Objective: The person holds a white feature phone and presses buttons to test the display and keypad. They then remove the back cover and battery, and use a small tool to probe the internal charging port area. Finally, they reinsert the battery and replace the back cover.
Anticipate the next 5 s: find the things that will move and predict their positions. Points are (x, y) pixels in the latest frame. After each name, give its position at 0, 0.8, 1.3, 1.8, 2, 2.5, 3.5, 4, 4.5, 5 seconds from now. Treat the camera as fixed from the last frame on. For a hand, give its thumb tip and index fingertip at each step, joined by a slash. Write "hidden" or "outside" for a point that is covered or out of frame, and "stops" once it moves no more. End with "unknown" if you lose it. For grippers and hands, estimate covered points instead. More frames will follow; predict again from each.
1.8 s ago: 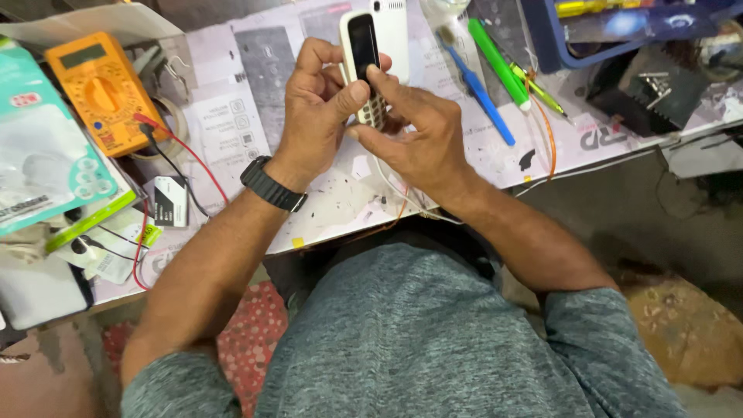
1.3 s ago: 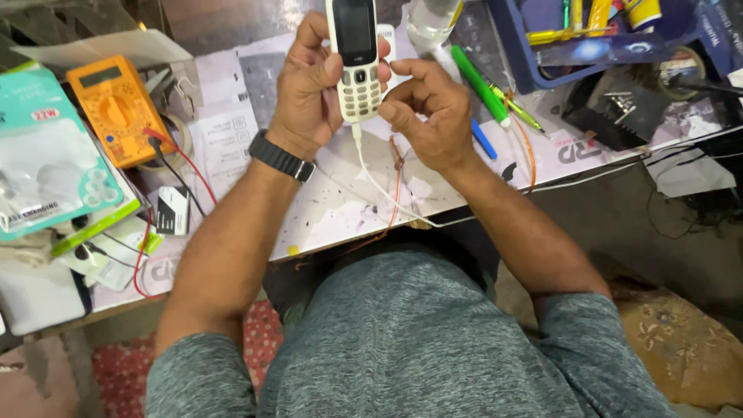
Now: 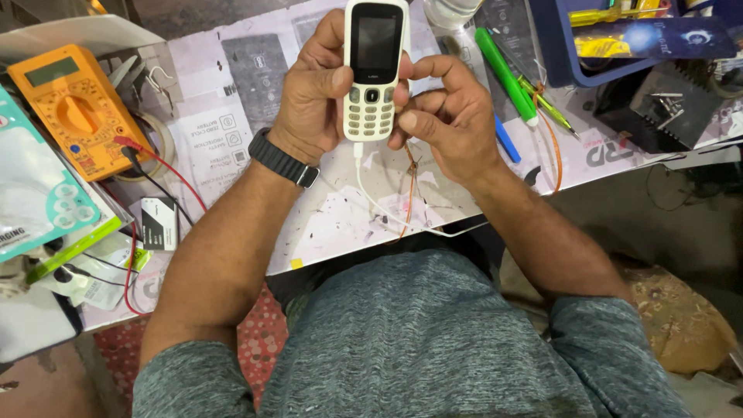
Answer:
white feature phone: (373, 70) (372, 78) (376, 79) (375, 81) (377, 82) (381, 81) (382, 84) (380, 86) (381, 86) (393, 83)
white charging cable: (369, 199) (369, 203) (370, 205) (369, 206) (370, 207) (372, 207) (373, 209) (372, 210) (373, 209) (405, 206)
left hand: (347, 71)/(360, 42) (352, 67)/(372, 41) (354, 76)/(371, 39) (351, 80)/(365, 52) (353, 80)/(366, 50) (356, 84)/(374, 44) (358, 84)/(375, 46) (360, 81)/(375, 45) (359, 86)/(370, 59) (381, 95)/(383, 60)
right hand: (406, 117)/(408, 69) (404, 118)/(409, 71) (407, 123)/(410, 77) (407, 124)/(411, 78) (407, 125)/(411, 79) (410, 126)/(413, 81) (412, 126)/(413, 83) (408, 129)/(412, 84) (410, 130)/(413, 86) (421, 115)/(410, 99)

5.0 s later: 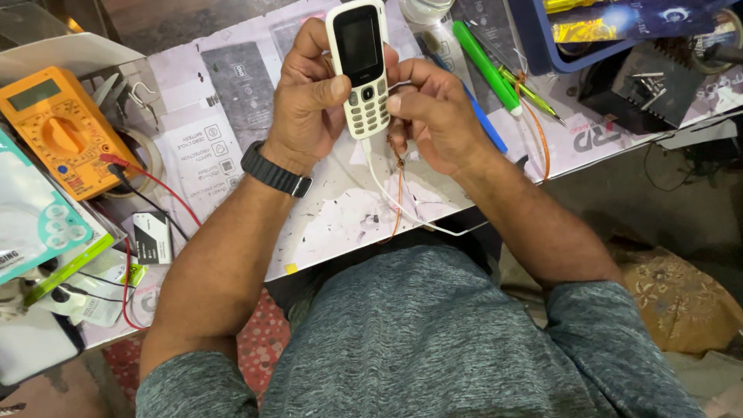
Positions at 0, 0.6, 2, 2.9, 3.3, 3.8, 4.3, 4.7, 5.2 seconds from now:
white feature phone: (361, 69) (366, 82) (373, 86) (373, 87) (373, 86) (373, 86) (372, 87) (373, 85) (366, 84)
white charging cable: (384, 192) (390, 196) stops
left hand: (348, 81)/(347, 45) (353, 98)/(352, 63) (364, 108)/(357, 77) (365, 106)/(360, 74) (365, 106)/(360, 76) (366, 105)/(360, 72) (364, 106)/(360, 76) (364, 106)/(363, 72) (357, 100)/(354, 66)
right hand: (395, 99)/(382, 84) (393, 104)/(384, 106) (397, 104)/(387, 101) (395, 105)/(386, 104) (396, 105)/(384, 103) (396, 104)/(387, 103) (396, 106)/(385, 103) (396, 104)/(387, 102) (396, 104)/(386, 109)

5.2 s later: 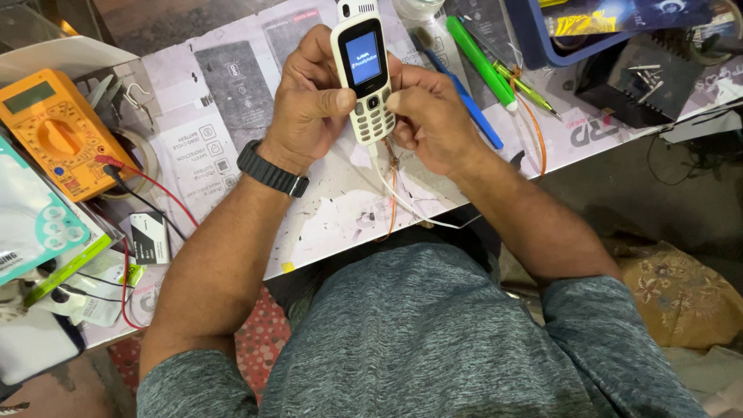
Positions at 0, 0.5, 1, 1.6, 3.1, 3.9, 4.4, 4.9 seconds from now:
white feature phone: (365, 79) (337, 61) (330, 65) (358, 99) hidden (351, 95) (357, 103) (359, 102)
white charging cable: (392, 195) (378, 188) (371, 194) (379, 206) hidden (368, 217) (360, 217) (356, 210)
left hand: (355, 95)/(351, 61) (324, 77)/(329, 16) (315, 79)/(317, 23) (344, 109)/(344, 76) unknown
right hand: (395, 100)/(385, 104) (420, 58)/(413, 77) (422, 59)/(410, 86) (411, 88)/(399, 110) (416, 57)/(406, 89) (402, 65)/(396, 89) (394, 74)/(395, 99) (394, 78)/(396, 99)

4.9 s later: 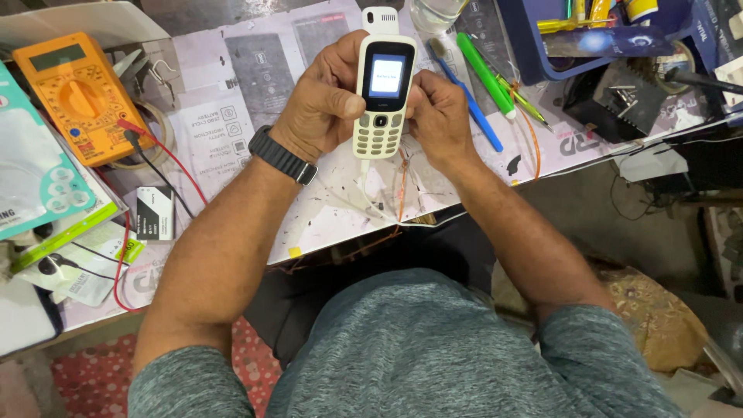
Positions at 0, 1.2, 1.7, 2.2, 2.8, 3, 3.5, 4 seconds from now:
white feature phone: (382, 96) (388, 104) (382, 100) (363, 71) (361, 56) (362, 57) (362, 64) (363, 69)
white charging cable: (369, 201) (374, 203) (373, 201) (382, 134) (387, 127) (388, 127) (384, 132) (385, 135)
left hand: (359, 106)/(385, 55) (367, 114)/(383, 80) (361, 110)/(384, 63) (338, 75)/(347, 54) (347, 83)/(350, 9) (347, 85)/(351, 8) (348, 91)/(354, 18) (349, 92)/(357, 22)
right hand: (408, 85)/(406, 107) (407, 82)/(395, 96) (409, 82)/(404, 105) (369, 142)/(388, 117) (377, 129)/(391, 123) (377, 129)/(391, 123) (374, 133)/(387, 128) (372, 135)/(387, 131)

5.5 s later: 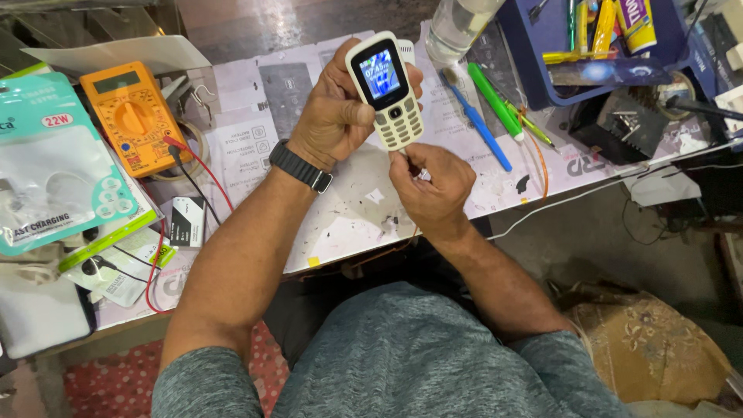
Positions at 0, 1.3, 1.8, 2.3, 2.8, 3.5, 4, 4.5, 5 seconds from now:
white charging cable: (404, 153) (405, 152) (410, 189) (417, 197) (417, 198) (411, 199) stops
left hand: (372, 113)/(384, 49) (373, 109)/(384, 51) (372, 113)/(383, 51) (375, 114)/(386, 57) (378, 114)/(390, 54) (378, 116)/(393, 60) stops
right hand: (395, 152)/(407, 152) (395, 157)/(425, 137) (407, 155)/(403, 134) (406, 156)/(395, 158) (406, 157)/(395, 156) (400, 162)/(393, 145) stops

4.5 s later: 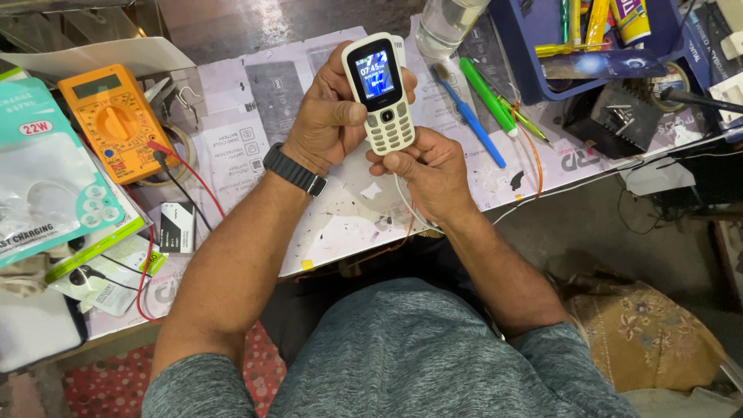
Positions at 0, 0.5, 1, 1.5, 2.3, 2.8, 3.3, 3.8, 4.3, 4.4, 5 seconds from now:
white feature phone: (380, 94) (381, 96) (384, 100) (384, 100) (380, 95) (375, 86) (370, 82) (369, 85) (370, 90) (372, 91) (377, 89)
white charging cable: (402, 195) (402, 196) (408, 199) (406, 199) (393, 157) (393, 148) (389, 145) (392, 148) (396, 153) (398, 152) (411, 122)
left hand: (364, 112)/(378, 54) (365, 113)/(381, 54) (365, 120)/(372, 76) (367, 121)/(374, 78) (366, 114)/(379, 57) (363, 106)/(371, 45) (352, 86)/(357, 46) (345, 86)/(354, 47) (351, 106)/(372, 46) (352, 107)/(376, 47) (362, 100)/(381, 52)
right hand: (390, 157)/(381, 141) (389, 157)/(381, 141) (393, 154)/(386, 142) (394, 155)/(386, 143) (381, 163)/(391, 148) (384, 148)/(392, 145) (381, 148)/(389, 146) (381, 153)/(396, 142) (392, 156)/(404, 147) (392, 155)/(406, 146) (400, 128)/(416, 120)

